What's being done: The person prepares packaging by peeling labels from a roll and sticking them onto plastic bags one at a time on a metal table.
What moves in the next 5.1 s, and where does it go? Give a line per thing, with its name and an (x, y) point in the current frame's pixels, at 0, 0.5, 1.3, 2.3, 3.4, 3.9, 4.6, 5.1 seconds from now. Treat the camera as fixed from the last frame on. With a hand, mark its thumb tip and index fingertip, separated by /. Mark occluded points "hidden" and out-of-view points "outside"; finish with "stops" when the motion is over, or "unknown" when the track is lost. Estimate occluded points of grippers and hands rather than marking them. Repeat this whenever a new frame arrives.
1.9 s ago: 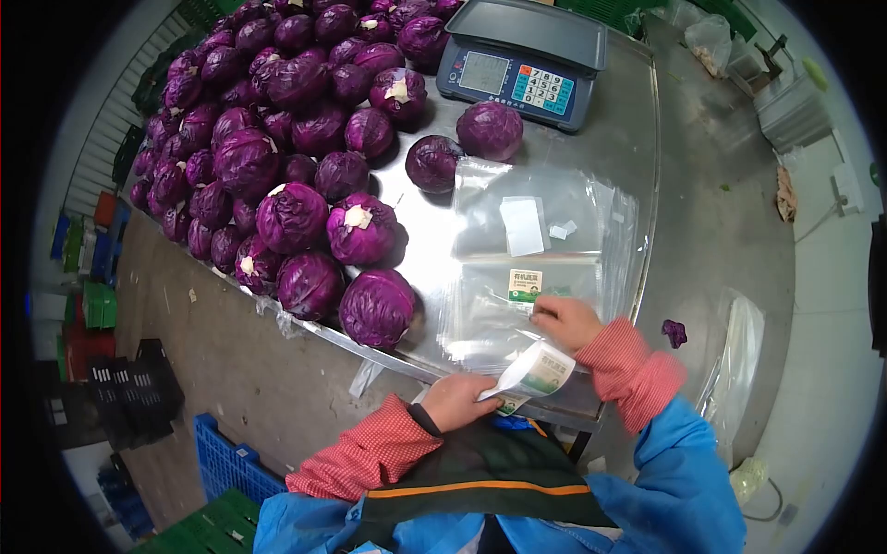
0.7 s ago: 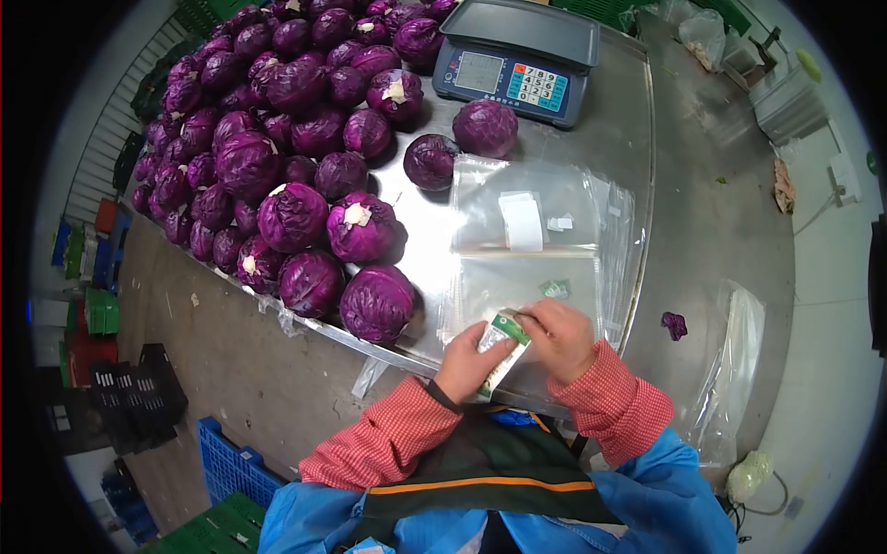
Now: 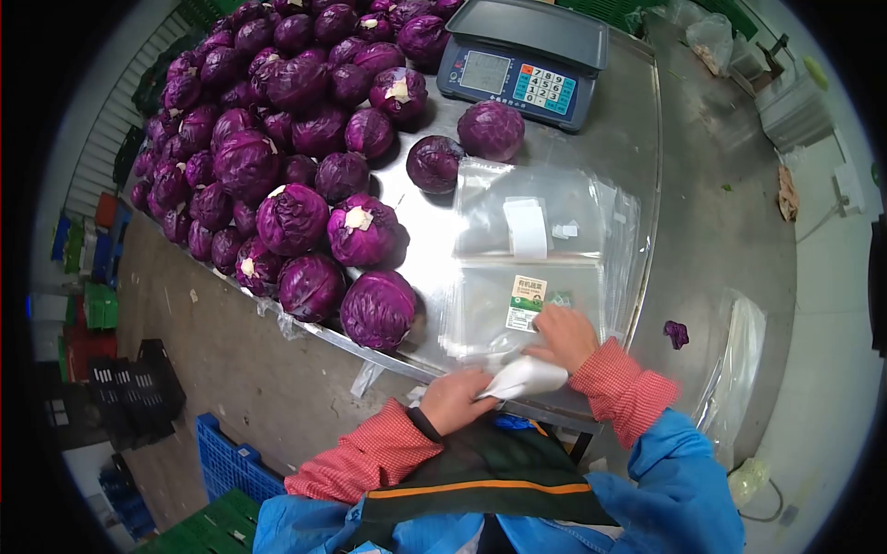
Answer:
strip of labels on white backing: (524, 378) (541, 400) (505, 346) (528, 373) (499, 348) (511, 362) stops
green and white label: (525, 303) (524, 295) (525, 225) (525, 225) hidden hidden hidden hidden
green and white label: hidden hidden hidden (519, 298) (529, 234) (527, 229) stops
clear plastic bag: (524, 313) (524, 313) (533, 213) (533, 213) hidden hidden hidden hidden
clear plastic bag: hidden hidden (527, 314) (527, 314) (527, 314) (535, 216) stops
left hand: (495, 402)/(496, 386) (504, 400)/(507, 387) (505, 370)/(505, 364) (501, 405)/(503, 385) (498, 376)/(497, 362) (509, 337)/(504, 330) stops
right hand: (530, 348)/(539, 323) (533, 326)/(544, 318) (524, 320)/(529, 293) (517, 298)/(527, 274) (524, 334)/(522, 293) (549, 247)/(573, 220) (563, 273)/(572, 273) (560, 269)/(569, 271)

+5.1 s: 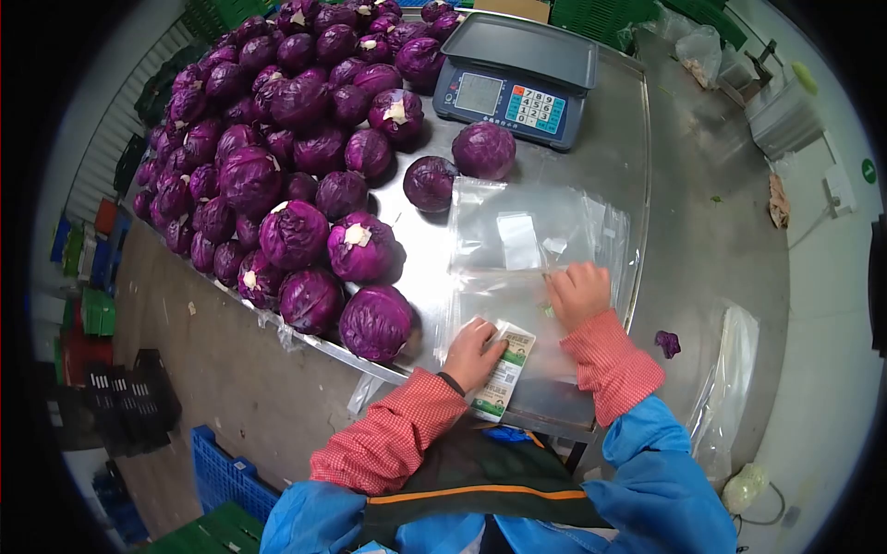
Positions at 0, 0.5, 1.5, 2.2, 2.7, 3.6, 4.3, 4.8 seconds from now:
strip of labels on white backing: (503, 371) (527, 403) (526, 391) (505, 355) (504, 378) (528, 415) (527, 425) (500, 354)
green and white label: hidden hidden hidden hidden (514, 358) (518, 311) (516, 308) (517, 246)
clear plastic bag: hidden hidden hidden (518, 325) (518, 325) (518, 325) (516, 327) (523, 232)
left hand: (502, 344)/(492, 340) (513, 399)/(512, 392) (497, 421)/(497, 404) (493, 382)/(496, 370) (507, 344)/(497, 349) (487, 408)/(497, 396) (494, 409)/(497, 401) (494, 380)/(490, 370)
right hand: (550, 283)/(558, 284) (545, 406)/(565, 371) (522, 320)/(536, 295) (524, 333)/(523, 289) (523, 345)/(529, 335) (522, 351)/(533, 328) (528, 340)/(536, 333) (530, 266)/(543, 232)

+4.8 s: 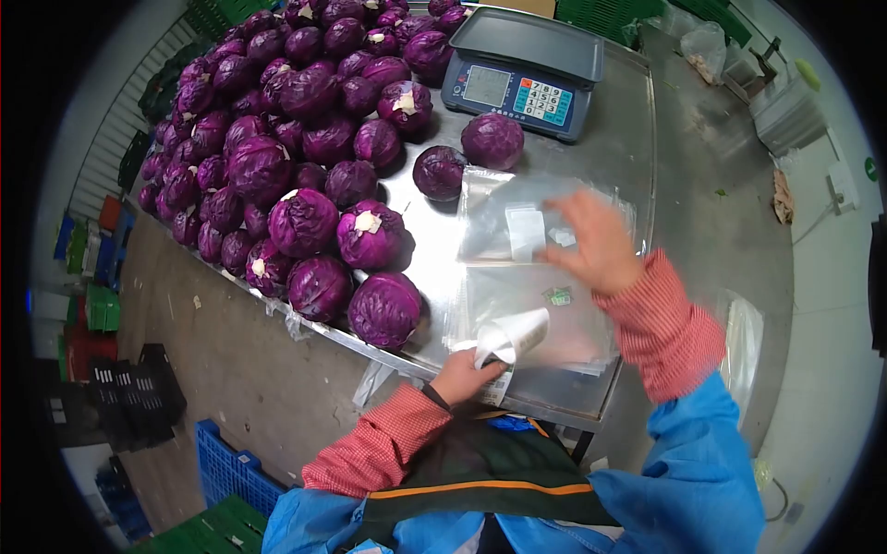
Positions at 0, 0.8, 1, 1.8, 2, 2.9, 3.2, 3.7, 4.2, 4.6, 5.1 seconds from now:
strip of labels on white backing: (509, 342) (504, 368) (495, 367) (510, 351) (533, 381) (539, 393) (544, 407) (533, 377) (512, 354) (510, 363) (537, 379)
green and white label: hidden (510, 361) (501, 357) (522, 331) (539, 300) (523, 297) (524, 290) (527, 235) stops
green and white label: hidden hidden hidden hidden hidden hidden hidden hidden (526, 330) (522, 344) (528, 297)
clear plastic bag: (531, 312) (531, 312) (531, 312) (531, 312) (531, 312) (525, 312) (526, 309) (531, 222) stops
left hand: (503, 368)/(498, 358) (513, 339)/(513, 334) (504, 336)/(506, 331) (517, 368)/(519, 364) (514, 414)/(513, 398) (506, 399)/(510, 388) (509, 402)/(518, 391) (508, 390)/(518, 372) (508, 361)/(507, 345) (514, 324)/(514, 319) (509, 416)/(501, 392)
right hand: (540, 251)/(552, 218) (533, 317)/(538, 307) (515, 341)/(516, 329) (543, 308)/(544, 302) (540, 287)/(548, 270) (535, 327)/(540, 319) (540, 302)/(542, 299) (550, 274)/(552, 270) (526, 332)/(531, 310) (533, 324)/(535, 319) (532, 292)/(539, 273)

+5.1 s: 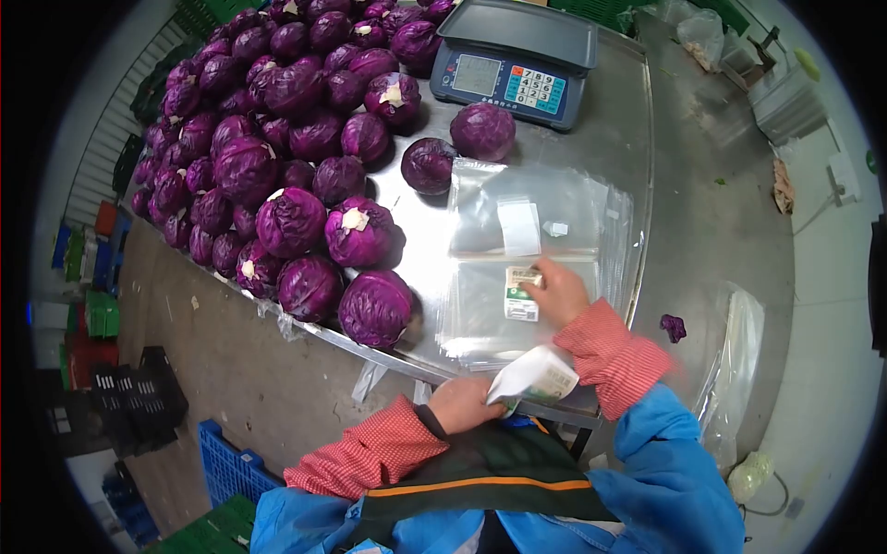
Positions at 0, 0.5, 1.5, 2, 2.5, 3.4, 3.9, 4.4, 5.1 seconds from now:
strip of labels on white backing: (532, 377) (541, 397) (499, 354) (526, 364) (521, 371) (537, 386) (501, 340) (494, 359) (519, 396)
green and white label: (521, 294) (517, 293) (521, 228) (521, 228) (521, 228) (521, 228) hidden hidden hidden
green and white label: hidden hidden (509, 337) (549, 283) (527, 291) (515, 290) (516, 230) stops
green and white label: hidden hidden hidden hidden hidden hidden hidden (502, 346) (546, 286)
clear plastic bag: (517, 312) (519, 310) (525, 212) (525, 212) (525, 212) (525, 212) hidden hidden hidden
clear plastic bag: hidden hidden (517, 307) (517, 307) (517, 307) (518, 308) (521, 213) stops
left hand: (504, 415)/(496, 390) (495, 401)/(502, 388) (503, 319)/(501, 311) (515, 399)/(517, 381) (495, 396)/(497, 382) (502, 386)/(509, 372) (500, 364)/(500, 347) (498, 312)/(500, 310) (499, 416)/(499, 404)
right hand: (526, 287)/(533, 267) (528, 333)/(536, 319) (519, 321)/(523, 312) (561, 263)/(567, 260) (524, 313)/(530, 272) (531, 317)/(530, 311) (524, 329)/(525, 296) (512, 324)/(516, 313) (557, 266)/(559, 263)

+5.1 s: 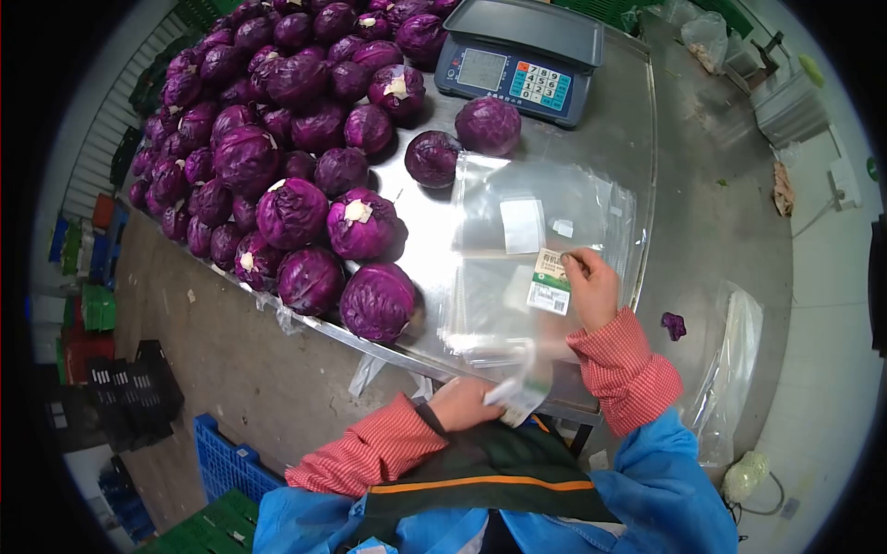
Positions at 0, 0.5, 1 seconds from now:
strip of labels on white backing: (521, 392) (535, 377) (537, 369)
green and white label: (550, 281) (518, 292) (517, 290)
left hand: (501, 412)/(501, 400) (500, 396)/(501, 386) (510, 392)/(510, 383)
right hand: (562, 262)/(564, 259) (526, 328)/(539, 304) (531, 320)/(540, 313)

